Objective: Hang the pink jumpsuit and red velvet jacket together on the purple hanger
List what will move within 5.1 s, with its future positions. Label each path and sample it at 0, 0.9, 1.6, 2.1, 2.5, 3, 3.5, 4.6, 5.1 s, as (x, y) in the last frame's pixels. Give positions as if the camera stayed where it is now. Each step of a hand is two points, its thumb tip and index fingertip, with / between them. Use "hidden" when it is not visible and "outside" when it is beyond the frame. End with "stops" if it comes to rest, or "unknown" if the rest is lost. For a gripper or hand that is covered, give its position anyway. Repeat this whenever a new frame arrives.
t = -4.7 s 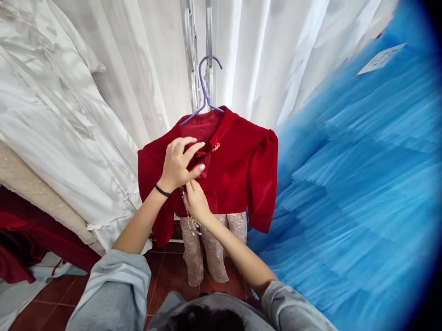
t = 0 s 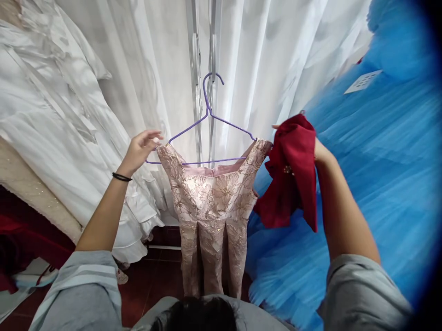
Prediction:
pink brocade jumpsuit: (213, 211) (201, 216) (181, 249) (196, 258) (205, 265) (204, 271) (205, 276) (196, 227) (208, 215)
left hand: (159, 139)/(160, 134) (145, 170)/(145, 175) (147, 220)/(148, 224) (170, 219)/(171, 226) (198, 242)/(197, 248) (164, 259)/(165, 260) (159, 272)/(159, 265) (148, 155)/(144, 147) (159, 147)/(150, 141)

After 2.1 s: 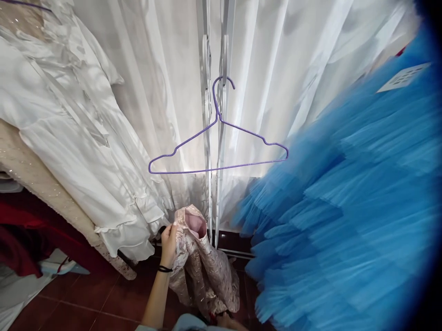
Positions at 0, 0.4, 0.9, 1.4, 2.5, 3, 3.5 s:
pink brocade jumpsuit: (202, 267) (210, 274) (210, 280) (210, 284) (201, 239) (214, 225) (229, 220)
left hand: (176, 224)/(177, 231) (204, 250)/(203, 256) (169, 263)/(171, 264) (164, 276)/(165, 268) (155, 163)/(150, 155) (165, 155)/(157, 148) (168, 157)/(161, 147)

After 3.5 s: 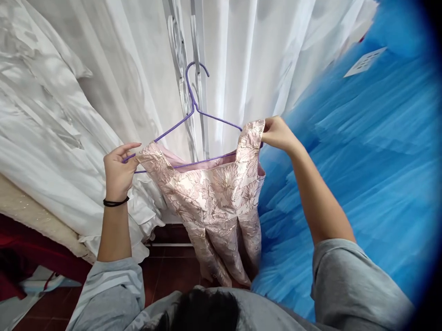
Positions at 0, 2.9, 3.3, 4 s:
red velvet jacket: (227, 232) (207, 238) (220, 223) (195, 225)
pink brocade jumpsuit: (218, 211) (178, 238) stops
left hand: (147, 153)/(140, 144) (187, 218)/(199, 221) (197, 203)/(202, 200) (188, 180)/(190, 172)

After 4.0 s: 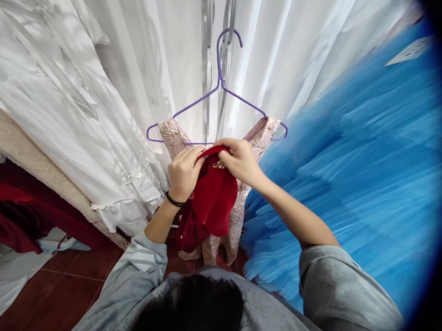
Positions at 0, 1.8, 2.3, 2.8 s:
red velvet jacket: (209, 200) (106, 228) (134, 152) (185, 150)
left hand: (205, 157)/(208, 150) (24, 184)/(27, 178) (98, 116)/(94, 118) (215, 158)/(212, 150)
right hand: (219, 155)/(208, 153) (108, 148)/(102, 147) (144, 88)/(134, 82) (194, 96)/(195, 99)

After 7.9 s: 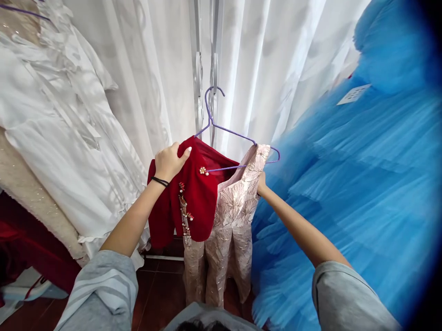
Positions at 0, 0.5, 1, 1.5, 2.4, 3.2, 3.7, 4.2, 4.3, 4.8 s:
red velvet jacket: (188, 191) (196, 190) (206, 186) (215, 188) (225, 167) (215, 179) (207, 181) (219, 196) (223, 195) (214, 184)
left hand: (188, 149)/(179, 155) (187, 152)/(178, 154) (193, 154)/(177, 153) (195, 158)/(177, 154) (177, 136)/(179, 140) (220, 179)/(220, 175) (238, 200)/(223, 177) (194, 189)/(194, 200) (192, 191)/(194, 196) (187, 162)/(187, 168)

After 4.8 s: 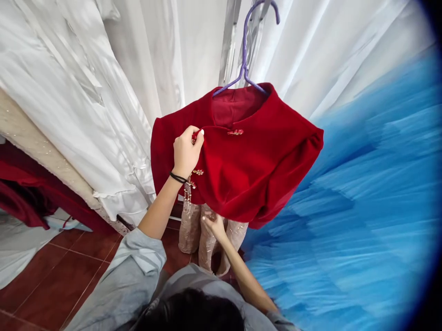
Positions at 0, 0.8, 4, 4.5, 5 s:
pink brocade jumpsuit: (209, 239) (209, 239) (219, 198) (225, 203) (222, 207)
left hand: (202, 130)/(201, 137) (181, 151)/(183, 148) (189, 198)/(188, 197) (168, 121)/(167, 107) (151, 127)/(154, 135)

